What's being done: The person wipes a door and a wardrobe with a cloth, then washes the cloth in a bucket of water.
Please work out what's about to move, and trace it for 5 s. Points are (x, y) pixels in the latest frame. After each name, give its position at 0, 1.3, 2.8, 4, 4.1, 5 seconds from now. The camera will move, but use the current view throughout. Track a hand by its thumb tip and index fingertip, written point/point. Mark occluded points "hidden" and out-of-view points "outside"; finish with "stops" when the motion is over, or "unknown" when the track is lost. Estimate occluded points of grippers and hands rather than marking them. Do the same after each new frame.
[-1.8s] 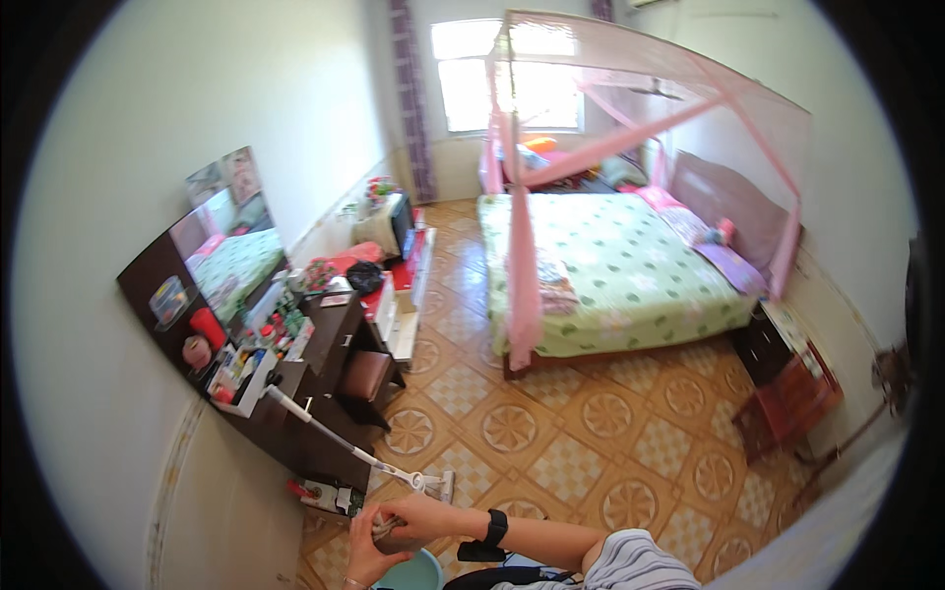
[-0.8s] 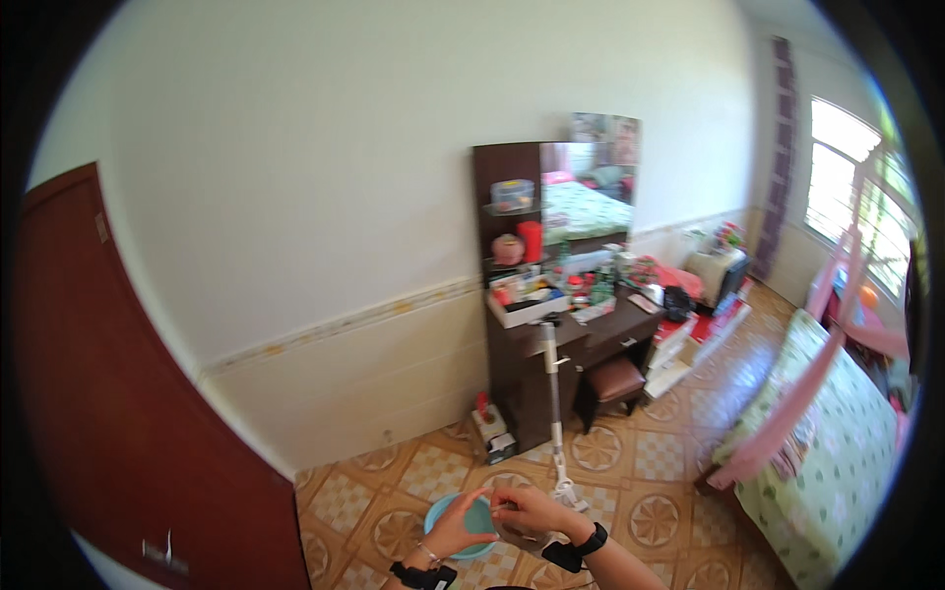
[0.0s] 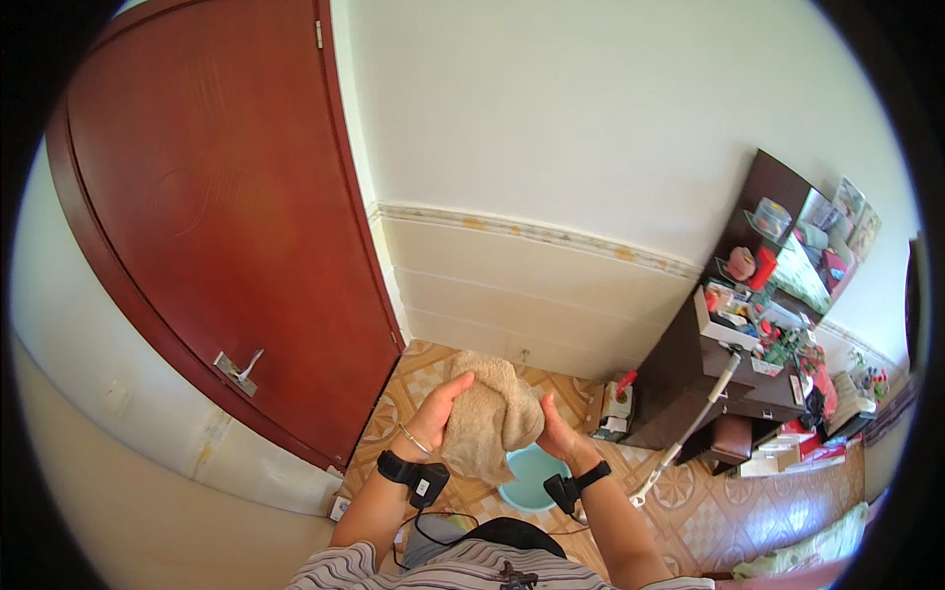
beige cloth: (490, 416) (390, 338) (315, 279) (301, 264) (298, 262) (299, 248)
left hand: (471, 375)/(496, 378) (346, 338)/(342, 331) (290, 264)/(297, 269) (292, 247)/(292, 250) (291, 244)/(291, 248) (289, 232)/(282, 233)
right hand: (546, 390)/(508, 399) (431, 327)/(428, 309) (358, 234)/(340, 256) (371, 256)/(369, 262) (382, 254)/(380, 260) (300, 245)/(295, 249)

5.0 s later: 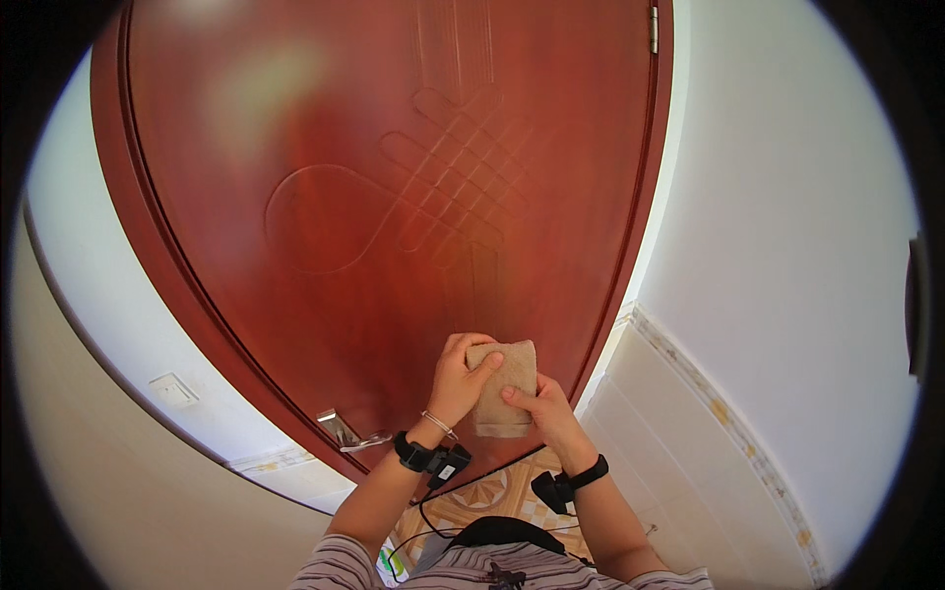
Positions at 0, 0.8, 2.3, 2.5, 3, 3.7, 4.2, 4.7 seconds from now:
beige cloth: (505, 386) (547, 79) (464, 367) (444, 366) (490, 328) outside hidden outside
left hand: (501, 355)/(491, 342) (350, 324)/(339, 302) (409, 325)/(420, 331) (388, 339)/(400, 341) (384, 372)/(389, 368) (318, 428)/(316, 426) (378, 438)/(370, 410) (406, 426)/(379, 400)
right hand: (507, 390)/(500, 375) (550, 99)/(547, 93) (566, 360)/(481, 349) (564, 379)/(483, 354) (512, 301)/(500, 287) outside unknown

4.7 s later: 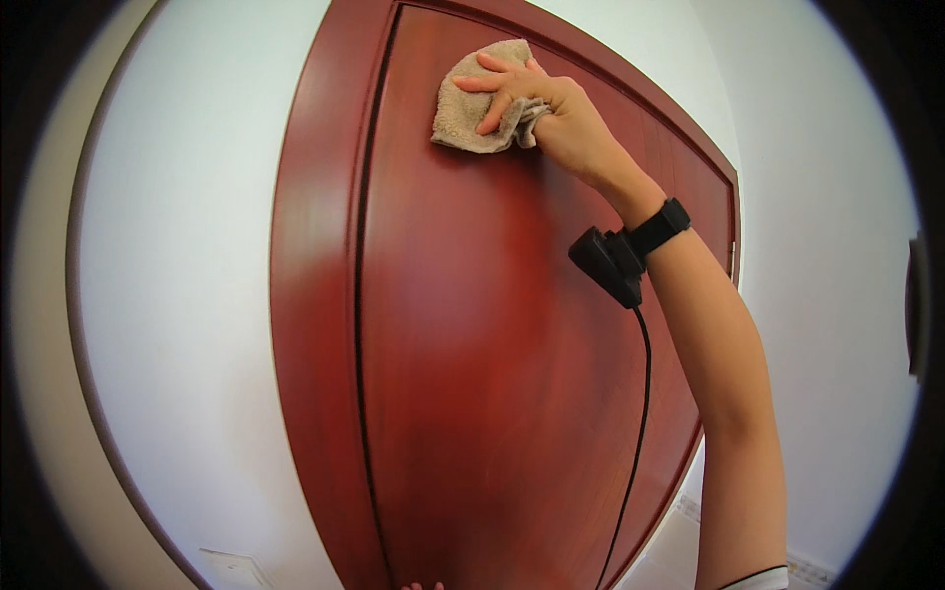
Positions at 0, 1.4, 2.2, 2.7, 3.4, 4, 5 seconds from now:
beige cloth: (484, 100) (708, 172) (706, 86) (633, 150) (700, 198) (735, 227) (730, 223)
left hand: outside/(437, 584) (391, 536)/(322, 514) outside/(470, 571) (577, 571)/(532, 547) (515, 569)/(461, 555) (473, 580)/(392, 565) (507, 567)/(438, 555)
right hand: (525, 118)/(493, 130) (699, 174)/(700, 165) (684, 62)/(690, 47) (641, 160)/(622, 149) (703, 220)/(696, 205) (737, 241)/(735, 221) (734, 238)/(737, 217)

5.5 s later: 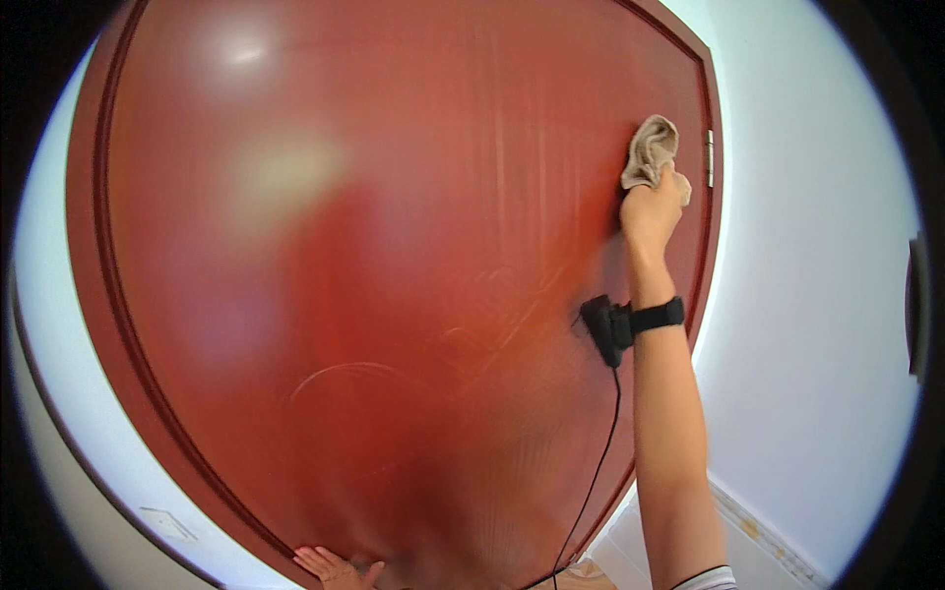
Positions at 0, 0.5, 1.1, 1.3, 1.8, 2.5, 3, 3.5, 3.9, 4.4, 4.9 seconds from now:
beige cloth: (654, 156) (253, 222) (225, 323) (287, 288) (561, 222) (699, 240) (656, 225) (539, 242) (494, 330) (560, 272) (653, 252)
left hand: (379, 563)/(314, 546) (400, 562)/(340, 544) (396, 566)/(362, 546) (380, 568)/(344, 545) (386, 563)/(345, 545) (397, 544)/(360, 529) (482, 521)/(445, 507) (511, 510)/(474, 496) (515, 505)/(487, 487) (499, 511)/(461, 498) (475, 530)/(454, 519)
right hand: (653, 183)/(660, 158) (255, 261)/(211, 189) (226, 353)/(209, 344) (308, 342)/(284, 347) (568, 242)/(541, 240) (689, 257)/(694, 235) (639, 245)/(652, 225) (531, 271)/(541, 219) (503, 362)/(492, 360) (576, 298)/(575, 302) (652, 268)/(657, 272)

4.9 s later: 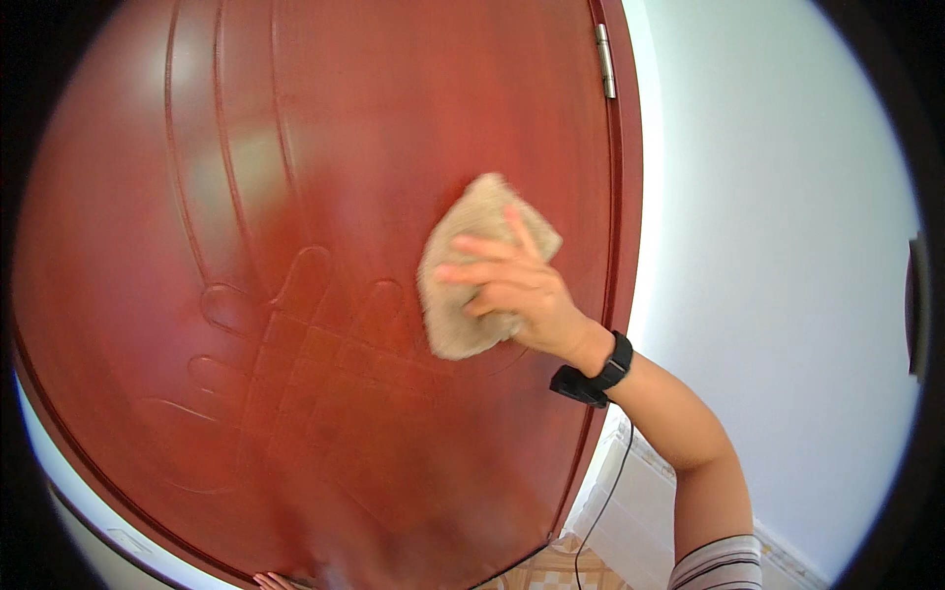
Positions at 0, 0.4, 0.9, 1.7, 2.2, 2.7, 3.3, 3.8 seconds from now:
beige cloth: (481, 268) (618, 235) (562, 185) (271, 475) (471, 330) (628, 251) (648, 297) (458, 370)
left hand: (299, 583)/(266, 572) (322, 589)/(264, 574) (366, 558)/(300, 553) (392, 554)/(338, 542) (363, 566)/(304, 558) (353, 562)/(292, 557) (359, 562)/(301, 553) (383, 555)/(328, 548)
right hand: (475, 306)/(486, 315) (617, 251)/(610, 236) (527, 239)/(568, 200) (306, 505)/(274, 505) (493, 370)/(497, 370) (631, 260)/(620, 270) (626, 303)/(623, 301) (419, 398)/(485, 376)

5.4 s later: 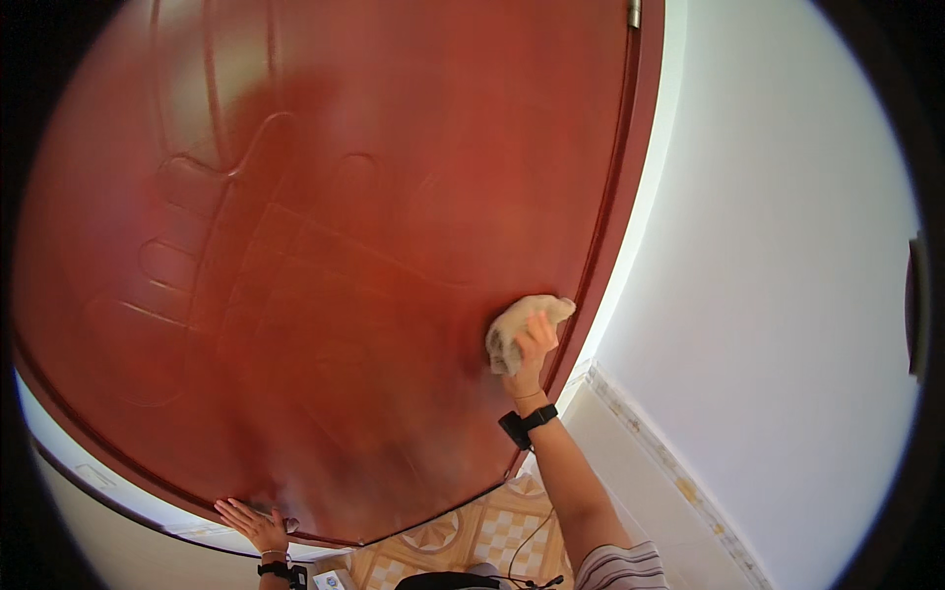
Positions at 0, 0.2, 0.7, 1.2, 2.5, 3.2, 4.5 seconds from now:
beige cloth: (524, 330) (557, 336) (502, 378) (194, 434) (414, 404) (559, 379) (552, 314)
left hand: (272, 504)/(226, 497) (267, 504)/(223, 497) (279, 505)/(232, 495) (298, 506)/(264, 485) (269, 515)/(233, 493) (270, 510)/(230, 493) (287, 515)/(242, 496)
right hand: (493, 350)/(497, 338) (538, 342)/(557, 329) (472, 379)/(486, 373) (185, 450)/(190, 427) (424, 419)/(414, 422) (538, 381)/(550, 373) (527, 339)/(552, 322)

